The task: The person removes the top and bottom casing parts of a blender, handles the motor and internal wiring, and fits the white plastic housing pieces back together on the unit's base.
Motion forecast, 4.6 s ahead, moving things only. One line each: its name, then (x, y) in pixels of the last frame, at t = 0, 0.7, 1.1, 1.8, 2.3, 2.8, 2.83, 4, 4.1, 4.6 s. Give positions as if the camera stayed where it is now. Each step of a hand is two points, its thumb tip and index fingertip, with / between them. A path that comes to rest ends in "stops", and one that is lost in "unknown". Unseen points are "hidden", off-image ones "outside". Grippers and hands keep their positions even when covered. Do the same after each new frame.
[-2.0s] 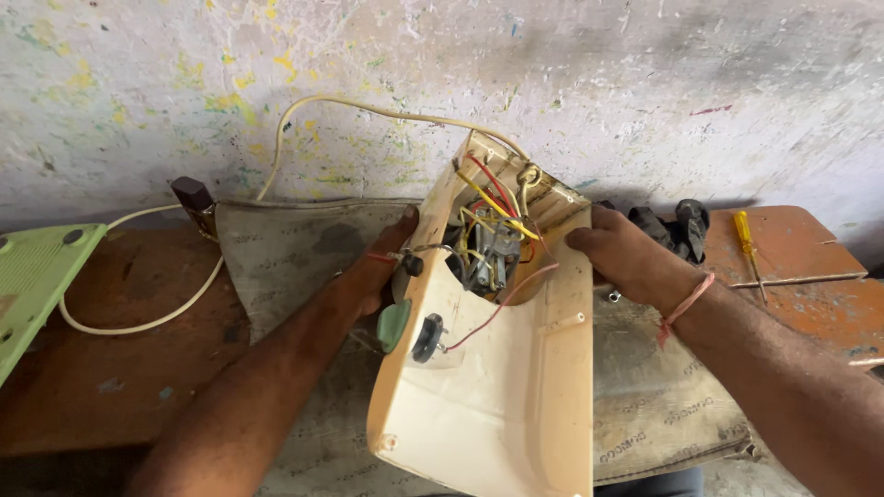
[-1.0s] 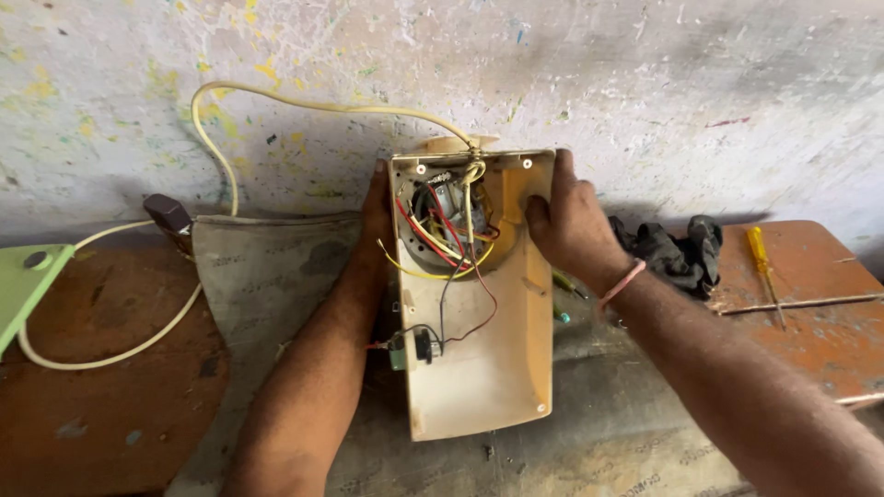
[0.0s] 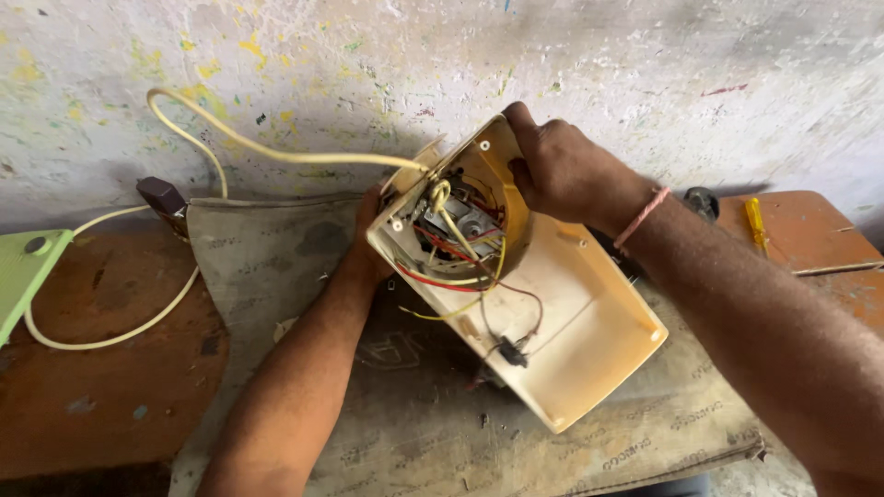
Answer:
cream plastic blender body with motor and wiring: (508, 269) (494, 275) (484, 258) (475, 240) (473, 225) (472, 230) (473, 230) (471, 216) (470, 214) (455, 193)
left hand: (384, 177)/(421, 180) (373, 186)/(409, 203) (359, 190)/(402, 199) (355, 198)/(393, 208) (347, 198)/(388, 201) (345, 199)/(388, 201) (346, 198)/(389, 202) (354, 196)/(390, 203) (351, 196)/(389, 203) (347, 190)/(355, 182)
right hand: (512, 168)/(509, 113) (465, 193)/(460, 170) (440, 185)/(439, 168) (465, 172)/(455, 159) (447, 146)/(444, 135) (451, 150)/(445, 139) (453, 151)/(446, 141) (444, 146)/(441, 129) (443, 147)/(442, 130) (431, 119)/(428, 97)

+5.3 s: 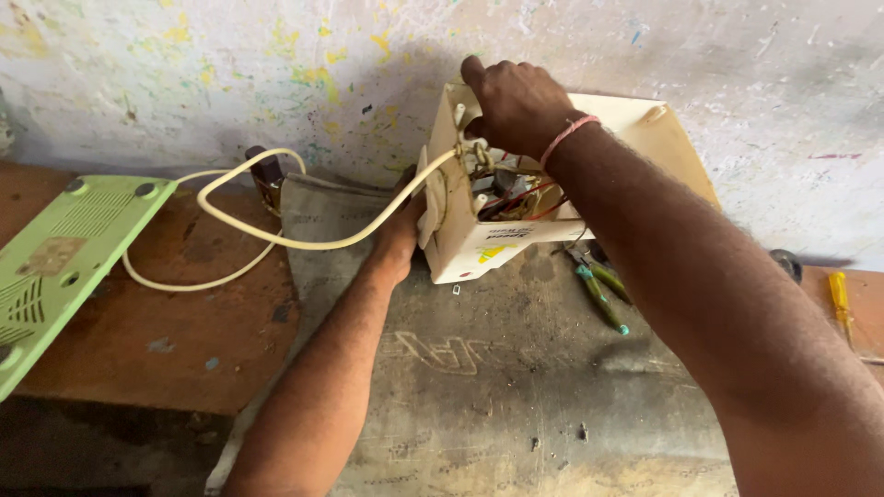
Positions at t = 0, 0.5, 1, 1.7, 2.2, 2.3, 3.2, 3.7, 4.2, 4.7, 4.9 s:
cream plastic blender body with motor and wiring: (546, 186) (561, 211) (576, 213) (580, 227) (577, 228) (588, 227) (579, 209) (579, 204) (576, 211) stops
left hand: (427, 189)/(421, 174) (434, 193)/(429, 162) (431, 188)/(434, 161) (441, 198)/(440, 158) (444, 206)/(463, 210) (437, 216)/(450, 205) (476, 304)/(466, 246) (478, 305)/(460, 237) (477, 303)/(465, 251) (477, 303)/(462, 241) (482, 304)/(442, 215)
right hand: (471, 130)/(482, 80) (522, 151)/(522, 93) (522, 238)/(499, 183) (528, 251)/(513, 195) (534, 212)/(537, 194) (541, 208)/(544, 187) (554, 181)/(540, 172) (549, 162)/(550, 164) (537, 188)/(527, 177) (531, 200)/(521, 184) (534, 204)/(519, 186)

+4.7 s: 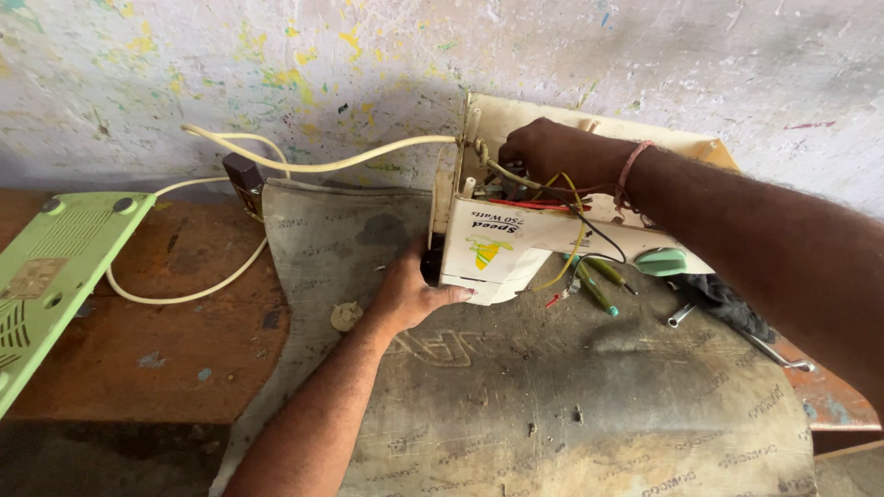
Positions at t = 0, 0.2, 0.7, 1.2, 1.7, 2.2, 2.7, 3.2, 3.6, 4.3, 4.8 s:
cream plastic blender body with motor and wiring: (559, 200) (562, 202) (563, 201) (576, 200) (579, 196) (579, 203) (580, 208) (583, 207) (572, 203) (583, 257) (604, 312)
left hand: (471, 296)/(453, 235) (475, 295)/(431, 210) (468, 285)/(439, 213) (472, 295)/(441, 220) (430, 252)/(420, 203) (468, 266)/(426, 194) (469, 258)/(441, 204) (475, 270)/(441, 216) (471, 282)/(438, 220) (449, 319)/(446, 273) (458, 332)/(461, 300)
right hand: (518, 190)/(507, 175) (521, 193)/(505, 177) (534, 103)/(521, 92) (488, 237)/(507, 206) (481, 232)/(495, 188) (666, 130)/(695, 126) (651, 189)/(693, 160) (635, 131)/(663, 86) (553, 108)/(557, 113) (533, 164)/(565, 174) (564, 228)/(593, 224)

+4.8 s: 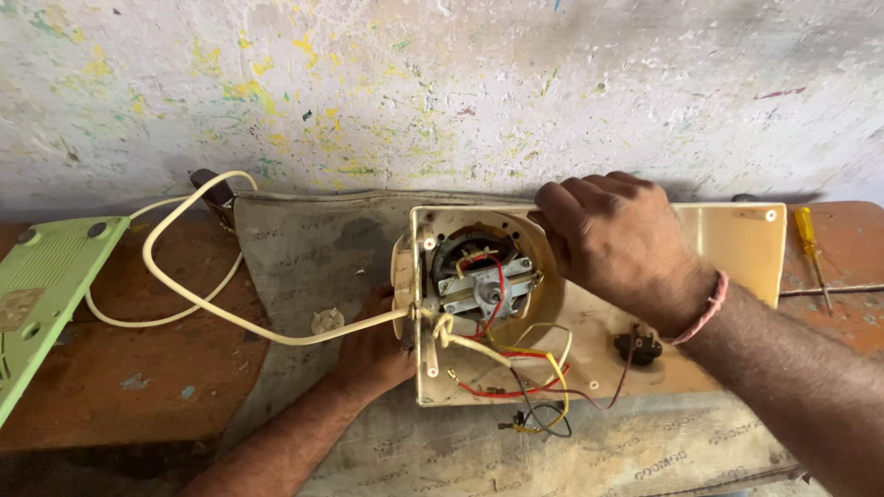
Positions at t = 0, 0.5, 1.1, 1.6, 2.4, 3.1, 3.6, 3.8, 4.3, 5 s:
cream plastic blender body with motor and wiring: (573, 301) (575, 309) (581, 316) (580, 318) (576, 318) (516, 192) (506, 185) (510, 190) (509, 192) (511, 198)
left hand: (435, 332)/(433, 300) (351, 259)/(375, 213) (417, 257)/(452, 219) (418, 262)/(450, 216) (432, 293)/(452, 223) (400, 171)/(411, 169) (390, 199)/(398, 172) (385, 191)/(407, 179) (383, 199)/(395, 176) (418, 287)/(388, 168)
right hand: (522, 220)/(551, 213) (543, 230)/(562, 235) (532, 243)/(565, 247) (553, 238)/(577, 235) (557, 255)/(581, 199) (487, 259)/(492, 222) (465, 266)/(490, 212) (452, 271)/(475, 212) (464, 273)/(462, 201) (469, 268)/(437, 224)

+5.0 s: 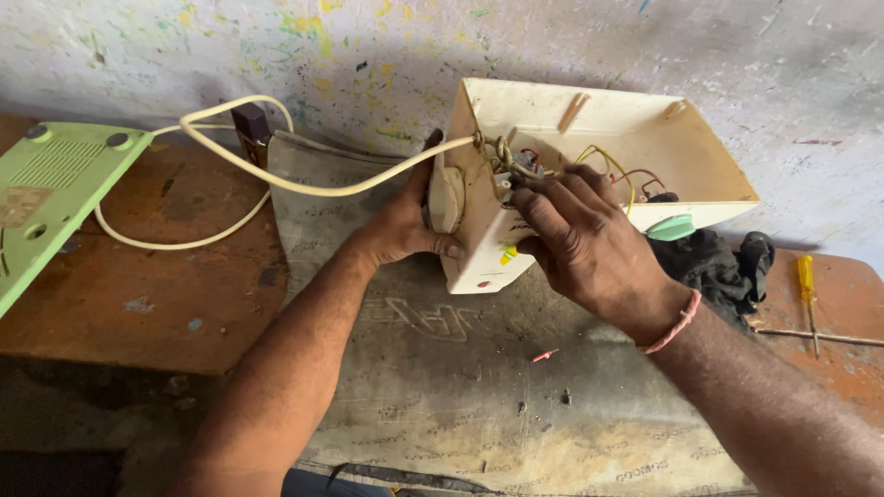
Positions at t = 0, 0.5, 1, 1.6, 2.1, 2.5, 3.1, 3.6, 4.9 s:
left hand: (457, 256)/(441, 135) (466, 250)/(432, 127) (509, 253)/(452, 133) (498, 243)/(463, 146) (483, 243)/(456, 142) (458, 203)/(448, 141) (452, 203)/(433, 136) (451, 201)/(437, 137) (405, 148)/(437, 146)
right hand: (524, 241)/(513, 188) (524, 288)/(549, 224) (505, 296)/(505, 232) (498, 289)/(511, 228) (526, 275)/(530, 221) (532, 268)/(533, 221) (528, 268)/(523, 233) (525, 270)/(523, 219) (513, 277)/(535, 209)

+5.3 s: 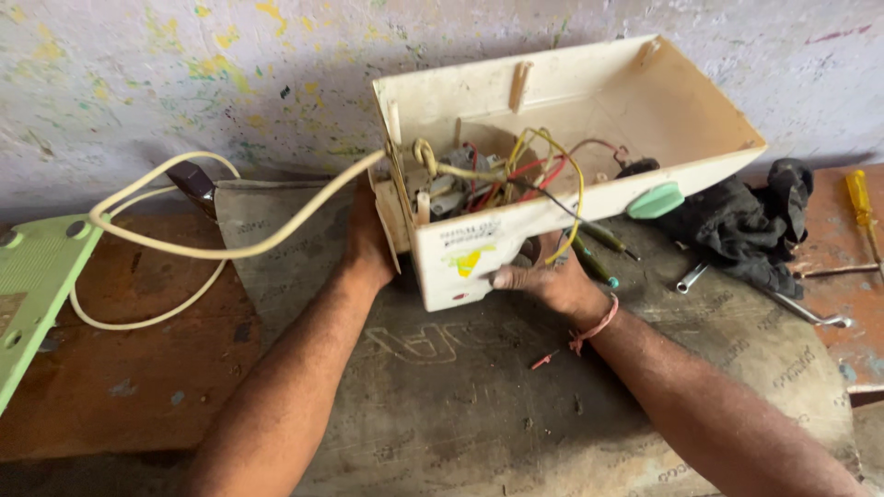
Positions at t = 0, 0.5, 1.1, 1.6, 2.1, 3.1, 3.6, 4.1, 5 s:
cream plastic blender body with motor and wiring: (543, 168) (563, 191) (567, 170) (546, 165) (541, 162) (544, 155) (543, 165) (541, 159) (519, 170)
left hand: (377, 166)/(415, 169) (374, 190)/(409, 184) (378, 172)/(409, 169) (374, 172)/(401, 167) (357, 181)/(390, 163) (354, 185)/(396, 171) (363, 186)/(389, 168) (362, 178)/(386, 164) (373, 180)/(394, 165)
right hand: (494, 282)/(500, 214) (504, 315)/(495, 273) (498, 296)/(487, 259) (494, 286)/(494, 209) (483, 293)/(498, 214) (476, 292)/(507, 196) (485, 287)/(510, 209) (543, 346)/(563, 314) (495, 172)/(438, 127)

